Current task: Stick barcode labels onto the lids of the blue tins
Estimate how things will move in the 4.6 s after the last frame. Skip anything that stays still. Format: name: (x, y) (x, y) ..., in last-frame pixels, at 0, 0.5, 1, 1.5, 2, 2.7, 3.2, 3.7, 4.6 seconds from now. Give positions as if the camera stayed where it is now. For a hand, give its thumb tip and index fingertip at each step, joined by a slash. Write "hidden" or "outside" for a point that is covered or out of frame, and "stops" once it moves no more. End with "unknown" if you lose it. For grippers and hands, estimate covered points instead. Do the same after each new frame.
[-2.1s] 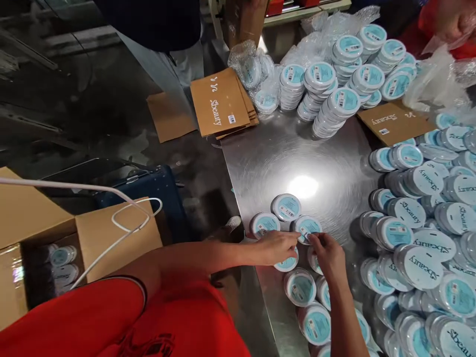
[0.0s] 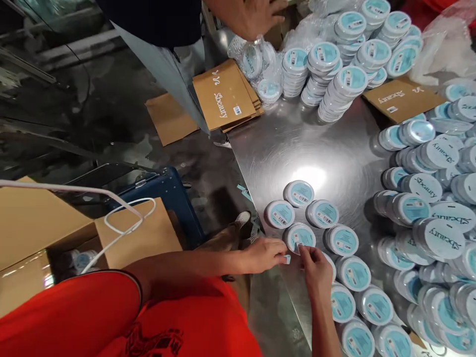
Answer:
strip of barcode labels: (286, 260) (255, 233) (291, 256) (297, 289) (303, 327) (273, 274) (274, 271) (315, 304) hidden
left hand: (285, 260)/(283, 262) (286, 259)/(289, 261) (291, 260)/(289, 260) (302, 306)/(306, 289) (322, 330)/(304, 316) (310, 293)/(311, 297) (307, 292)/(311, 298) (332, 305)/(315, 297) unknown
right hand: (303, 242)/(301, 255) (299, 240)/(298, 252) (308, 253)/(307, 258) (308, 301)/(301, 301) (321, 326)/(313, 323) (326, 277)/(325, 283) (324, 275)/(323, 281) (336, 305)/(327, 291) (360, 250)/(358, 253)

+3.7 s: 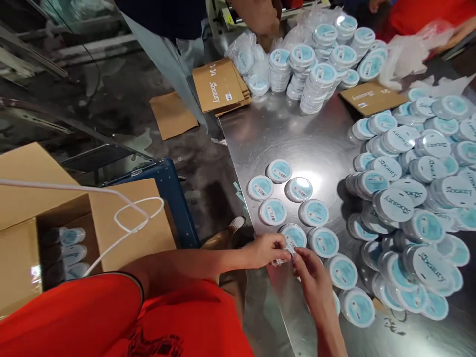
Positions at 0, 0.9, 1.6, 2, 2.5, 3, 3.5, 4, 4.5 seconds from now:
strip of barcode labels: (281, 259) hidden (263, 228) (267, 229) (258, 229) (275, 269) (293, 278) (267, 249) (282, 265)
right hand: (297, 255)/(295, 251) (325, 217)/(326, 223) (318, 215)/(320, 221) (320, 217)/(326, 222) (313, 213)/(325, 207) (291, 262)/(285, 269) (317, 273)/(310, 276) (325, 245)/(324, 254) unknown

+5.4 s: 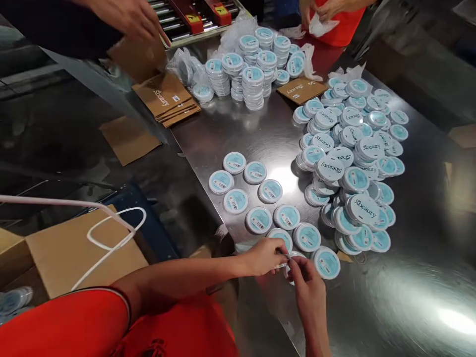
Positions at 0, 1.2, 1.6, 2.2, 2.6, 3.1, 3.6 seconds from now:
strip of barcode labels: (281, 265) (255, 253) (258, 251) (298, 286) (291, 296) (281, 282) (273, 271)
left hand: (288, 263)/(288, 257) (291, 261)/(299, 261) (298, 263)/(305, 257) (310, 286)/(310, 278) (310, 295)/(303, 289) unknown
right hand: (292, 259)/(289, 262) (310, 241)/(312, 248) (319, 241)/(326, 245) (313, 282)/(308, 282) (339, 283)/(334, 286) (332, 267)/(332, 276) (330, 267)/(340, 274)

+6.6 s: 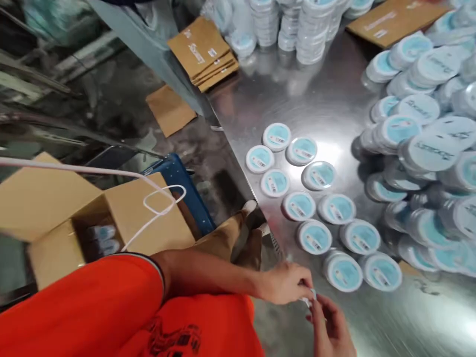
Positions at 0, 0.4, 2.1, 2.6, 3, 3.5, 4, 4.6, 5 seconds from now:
strip of barcode labels: (308, 298) (319, 297) (283, 266) (243, 223) (241, 169) (239, 127) (263, 123) (238, 134) (245, 154)
round blue tin: (277, 137) (277, 137) (277, 137) (277, 137) (277, 137) (278, 128) (305, 146) (303, 148) hidden
round blue tin: (260, 159) (260, 159) (260, 159) (260, 159) (260, 159) (260, 159) (260, 159) (258, 153) (308, 143)
round blue tin: (318, 176) (318, 176) (318, 176) (318, 176) (315, 175) (326, 185) (323, 181) stops
round blue tin: (382, 272) (382, 272) (382, 272) (382, 272) (382, 272) (382, 272) (383, 266) (341, 219) (332, 216)
left hand: (316, 301)/(314, 297) (330, 302)/(317, 296) (316, 291)/(324, 289) (274, 232)/(268, 230) unknown
right hand: (317, 302)/(317, 301) (336, 303)/(328, 302) (353, 281)/(359, 290) unknown

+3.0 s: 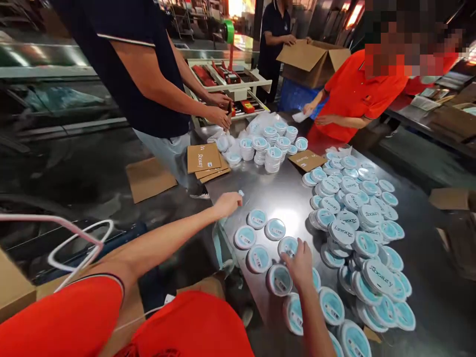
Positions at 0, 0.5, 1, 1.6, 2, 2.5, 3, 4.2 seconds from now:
strip of barcode labels: (237, 249) (232, 212) (251, 212) (233, 218) (238, 234) (245, 252) hidden (237, 243)
round blue tin: (257, 218) (260, 211) (279, 226) (278, 228) hidden hidden hidden hidden
round blue tin: (245, 237) (245, 237) (245, 237) (247, 232) (281, 225) stops
round blue tin: (258, 259) (258, 259) (258, 259) (258, 259) (258, 259) (258, 259) (267, 255) (259, 220)
round blue tin: (289, 248) (297, 256) (295, 253) stops
round blue tin: (354, 340) (354, 340) (356, 335) (313, 287) (307, 285) stops
right hand: (287, 251)/(297, 241) (290, 257)/(306, 246) (342, 320)/(366, 320) (307, 281)/(329, 274) (299, 281)/(320, 274) (333, 304)/(350, 310) (328, 308)/(346, 307) (292, 246)/(300, 229)

